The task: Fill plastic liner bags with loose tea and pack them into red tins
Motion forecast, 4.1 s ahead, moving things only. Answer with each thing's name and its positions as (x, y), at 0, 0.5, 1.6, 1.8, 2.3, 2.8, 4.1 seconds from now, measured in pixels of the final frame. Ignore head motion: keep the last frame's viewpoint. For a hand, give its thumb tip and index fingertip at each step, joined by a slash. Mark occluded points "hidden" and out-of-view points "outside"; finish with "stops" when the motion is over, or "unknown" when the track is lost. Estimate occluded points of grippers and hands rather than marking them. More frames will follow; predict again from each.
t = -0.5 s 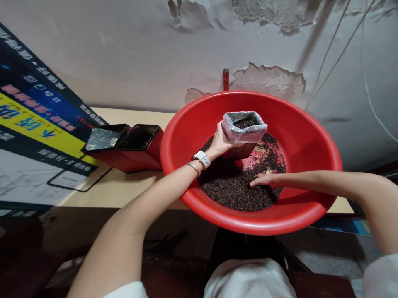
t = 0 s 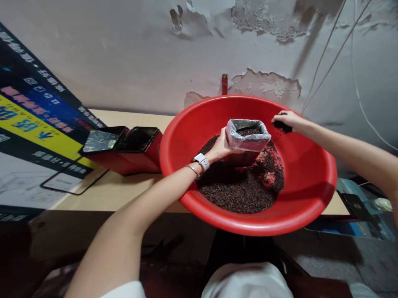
red tea tin: (245, 151) (248, 153) (246, 152) (244, 151) (242, 152) (240, 151) (241, 144)
left hand: (245, 152)/(236, 126) (247, 155)/(237, 129) (246, 154)/(235, 129) (245, 153)/(234, 128) (243, 154)/(232, 129) (241, 151)/(230, 128) (242, 148)/(228, 123)
right hand: (268, 122)/(274, 121) (237, 118)/(244, 121) (266, 115)/(269, 125) unknown

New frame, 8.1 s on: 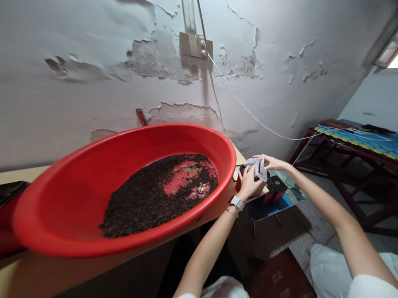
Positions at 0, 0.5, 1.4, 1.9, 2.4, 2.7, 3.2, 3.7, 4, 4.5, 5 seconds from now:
red tea tin: (251, 185) (250, 185) (251, 180) (252, 181) (248, 180) (255, 180) (254, 180) (253, 180) (253, 181) (263, 186) (307, 204)
clear plastic liner bag: (257, 169) (252, 167) (260, 175) (260, 175) (248, 173) (258, 170) hidden hidden hidden hidden hidden
black tin lid: hidden hidden hidden hidden hidden (269, 155) (254, 171) (254, 171) (254, 172) (269, 176) (313, 196)
left hand: (262, 178)/(258, 164) (261, 179)/(256, 168) (266, 181)/(258, 173) (268, 182)/(260, 175) (271, 173)/(260, 171) (257, 178)/(254, 168) (255, 183)/(252, 171) (251, 184)/(253, 173) (254, 191)/(251, 175) (236, 204)/(235, 193) (236, 207)/(235, 194)
right hand: (259, 171)/(252, 160) (253, 164)/(254, 164) (251, 159)/(250, 159) unknown

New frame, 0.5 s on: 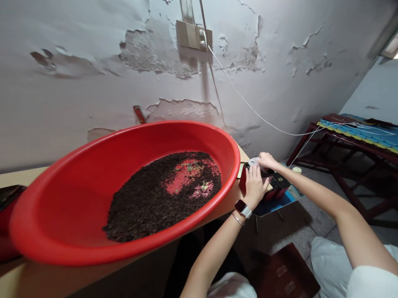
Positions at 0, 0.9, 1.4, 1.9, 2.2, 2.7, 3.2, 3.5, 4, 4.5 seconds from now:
red tea tin: (255, 183) (255, 178) (257, 179) (252, 179) (260, 179) (259, 178) (258, 178) (257, 179) (267, 184) (311, 201)
clear plastic liner bag: (256, 165) (264, 173) (264, 173) (252, 171) (263, 168) hidden hidden hidden hidden hidden
black tin lid: hidden hidden hidden hidden (274, 153) (258, 169) (258, 169) (259, 170) (273, 174) (316, 193)
left hand: (266, 177)/(261, 166) (271, 179)/(262, 171) (273, 180)/(265, 173) (275, 170)/(264, 169) (262, 177)/(258, 167) (260, 181)/(256, 170) (255, 182)/(257, 171) (258, 189)/(255, 173) (241, 202)/(238, 191) (241, 205)/(239, 192)

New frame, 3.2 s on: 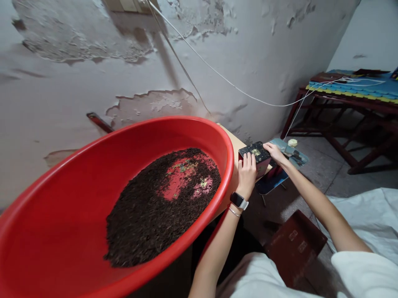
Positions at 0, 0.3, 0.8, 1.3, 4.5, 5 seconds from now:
red tea tin: (256, 161) (257, 163) (269, 164) (311, 166) hidden hidden
black tin lid: (255, 152) (256, 153) (273, 152) (315, 158) hidden hidden
left hand: (255, 166)/(254, 154) (259, 173)/(253, 157) (244, 188)/(239, 178) (245, 190)/(240, 178) outside unknown
right hand: (262, 144)/(261, 148) (266, 148)/(258, 143) (272, 167)/(283, 149) (307, 167)/(324, 163) unknown

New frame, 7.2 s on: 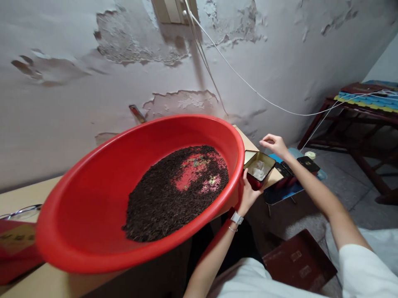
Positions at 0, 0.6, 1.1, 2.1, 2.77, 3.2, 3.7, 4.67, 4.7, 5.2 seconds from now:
clear plastic liner bag: (259, 170) (263, 158) (272, 149) (261, 160) stops
left hand: (263, 187)/(246, 169) (261, 182)/(250, 166) (267, 156)/(267, 153) (261, 170)/(256, 159) (259, 167)/(247, 160) (253, 175)/(247, 168) (257, 178)/(259, 176) (253, 166)/(245, 158) (253, 165)/(245, 158) (259, 170)/(245, 160)
right hand: (259, 146)/(258, 147) (267, 147)/(269, 152) (280, 138)/(280, 141) (272, 169)/(258, 151) (265, 142)/(261, 148) (279, 142)/(275, 153) unknown

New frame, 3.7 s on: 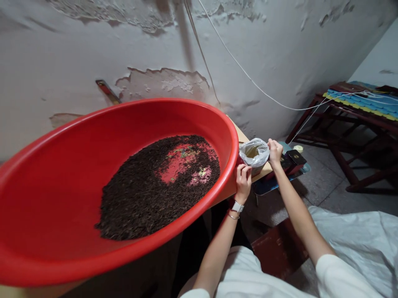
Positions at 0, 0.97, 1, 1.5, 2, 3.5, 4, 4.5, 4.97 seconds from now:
red tea tin: (254, 161) (255, 159) (255, 159) (255, 159) (255, 160) (254, 161) (257, 164) (215, 161) (182, 158)
clear plastic liner bag: (254, 153) (255, 151) (255, 151) (255, 151) (256, 151) (258, 151) (259, 152) (212, 148) (174, 144)
left hand: (250, 171)/(252, 168) (247, 158)/(238, 150) (247, 158)/(238, 149) (252, 162)/(238, 152) (249, 181)/(238, 169) unknown

